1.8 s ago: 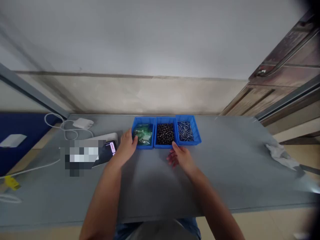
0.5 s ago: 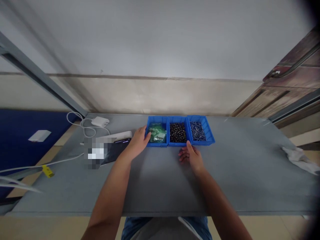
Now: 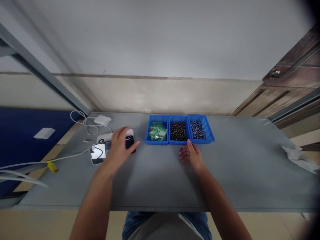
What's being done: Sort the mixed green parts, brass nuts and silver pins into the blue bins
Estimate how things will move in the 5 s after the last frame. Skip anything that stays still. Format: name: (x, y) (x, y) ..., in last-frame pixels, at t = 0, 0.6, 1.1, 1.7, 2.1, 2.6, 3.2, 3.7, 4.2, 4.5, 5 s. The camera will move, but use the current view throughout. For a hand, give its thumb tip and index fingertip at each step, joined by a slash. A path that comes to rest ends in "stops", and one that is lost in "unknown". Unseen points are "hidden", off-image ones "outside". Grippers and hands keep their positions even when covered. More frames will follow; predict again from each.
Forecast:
blue plastic bin: (158, 130) (158, 130) (158, 130) (158, 130) (157, 129) (154, 131) (158, 141) (161, 140) (166, 149) (168, 153) (167, 151)
bunch of green parts: (158, 131) (158, 131) (158, 131) (158, 131) (158, 131) (155, 133) (158, 148) (162, 157) (166, 170) stops
left hand: (137, 142)/(131, 128) (110, 156)/(104, 141) (110, 154)/(107, 141) (113, 154)/(103, 136) (150, 126)/(149, 127) (146, 129)/(144, 126) (150, 153)/(148, 145) (153, 158)/(145, 144) (152, 158)/(154, 143) (152, 159)/(159, 146) (150, 162)/(141, 138)
right hand: (188, 139)/(185, 148) (189, 140)/(184, 148) (189, 139)/(185, 148) (189, 140)/(184, 148) (175, 141)/(173, 148) (173, 143)/(170, 152) (170, 155)/(170, 151) (173, 155)/(173, 147) (174, 159)/(174, 150) (175, 157)/(173, 148) (181, 158)/(177, 157)

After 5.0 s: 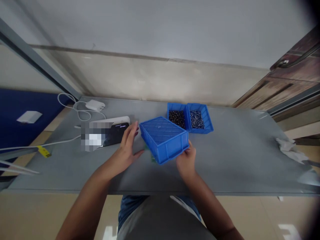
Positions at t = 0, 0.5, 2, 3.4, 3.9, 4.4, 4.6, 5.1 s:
blue plastic bin: (164, 139) (179, 131) (149, 112) stops
blue plastic bin: (177, 115) (177, 115) (177, 115) (176, 117) (176, 122) (176, 126) (176, 128) (178, 124)
bunch of green parts: (154, 159) (159, 147) (159, 149) (148, 140) (147, 142) (152, 155) stops
bunch of brass nuts: (177, 118) (177, 118) (177, 118) (176, 119) (176, 124) (176, 127) (175, 129) (176, 132)
left hand: (146, 150)/(137, 124) (162, 155)/(149, 124) (146, 134)/(156, 122) (168, 164)/(177, 154) (165, 158)/(171, 155) (168, 133)/(165, 125) (169, 132)/(168, 133) (169, 131)/(169, 126)
right hand: (178, 147)/(174, 145) (190, 140)/(188, 138) (185, 125)/(182, 126) (184, 127)/(180, 140) (184, 135)/(179, 140) unknown

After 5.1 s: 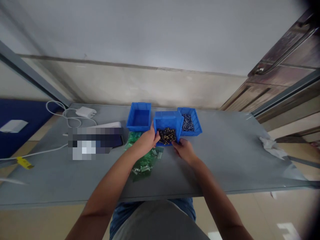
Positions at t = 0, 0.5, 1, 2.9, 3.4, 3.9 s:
blue plastic bin: (167, 128) (169, 127) (170, 129) hidden hidden (200, 140)
bunch of brass nuts: (167, 136) (167, 135) (167, 141) (158, 146) (170, 148) (173, 148)
left hand: (160, 135)/(160, 130) (160, 134)/(161, 128) (159, 137)/(161, 129) (158, 165)/(161, 154) (169, 156)/(169, 137) (175, 148)/(178, 135)

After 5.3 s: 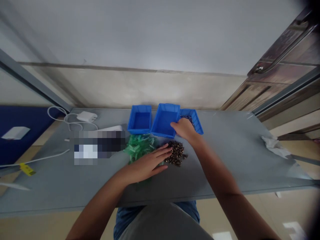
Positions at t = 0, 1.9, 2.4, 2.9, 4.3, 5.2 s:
bunch of brass nuts: (175, 153) (164, 150) (164, 150) (164, 150) (166, 151) (171, 156)
right hand: (173, 124)/(174, 130) (110, 122)/(113, 134) (115, 131)/(116, 135) (172, 136)/(167, 127) (165, 158)/(164, 143) (165, 134)/(161, 125)

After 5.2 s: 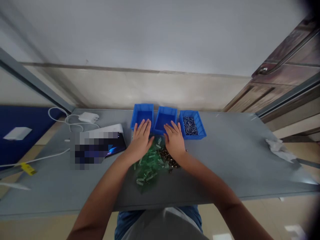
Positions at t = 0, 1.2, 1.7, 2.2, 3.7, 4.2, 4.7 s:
blue plastic bin: (192, 125) (197, 134) (200, 130) (204, 131) (206, 146) (221, 140) (235, 133)
bunch of silver pins: (190, 126) (195, 135) (200, 129) (202, 139) (198, 160) (200, 158) (201, 155)
left hand: (153, 138)/(152, 125) (179, 144)/(179, 147) (196, 137)/(192, 135) (197, 140)/(194, 139) (191, 150)/(193, 139) (197, 150)/(197, 136) (196, 147)/(197, 134)
right hand: (168, 136)/(163, 127) (196, 150)/(196, 146) (211, 140)/(215, 142) (211, 142)/(212, 145) (209, 148)/(208, 140) unknown

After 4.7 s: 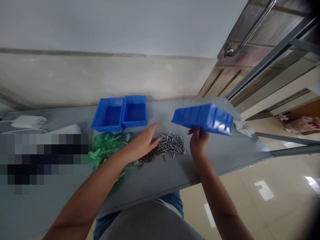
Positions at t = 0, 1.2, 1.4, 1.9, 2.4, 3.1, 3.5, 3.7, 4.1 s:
blue plastic bin: (109, 114) (108, 111) (109, 112) (116, 114) stops
blue plastic bin: (135, 111) (135, 111) (135, 112) (141, 113) stops
blue plastic bin: (202, 119) (159, 111) (159, 111) (166, 112) stops
bunch of brass nuts: (150, 155) (150, 155) (150, 155) (150, 155) (150, 155) (146, 144) (145, 141) (150, 142) (147, 141)
left hand: (161, 139)/(162, 126) (121, 126)/(126, 116) (126, 128)/(129, 124) (135, 128)/(137, 126) (123, 136)/(115, 115) (124, 178)/(128, 160) (125, 175)/(127, 154) (117, 182)/(122, 162) (119, 176)/(127, 161)
right hand: (198, 124)/(189, 132) (147, 124)/(145, 112) (147, 123)/(144, 112) (155, 125)/(150, 117) (158, 128)/(157, 116) (138, 156)/(136, 143) (140, 152)/(137, 139) (135, 155)/(126, 145) (138, 153)/(127, 144)

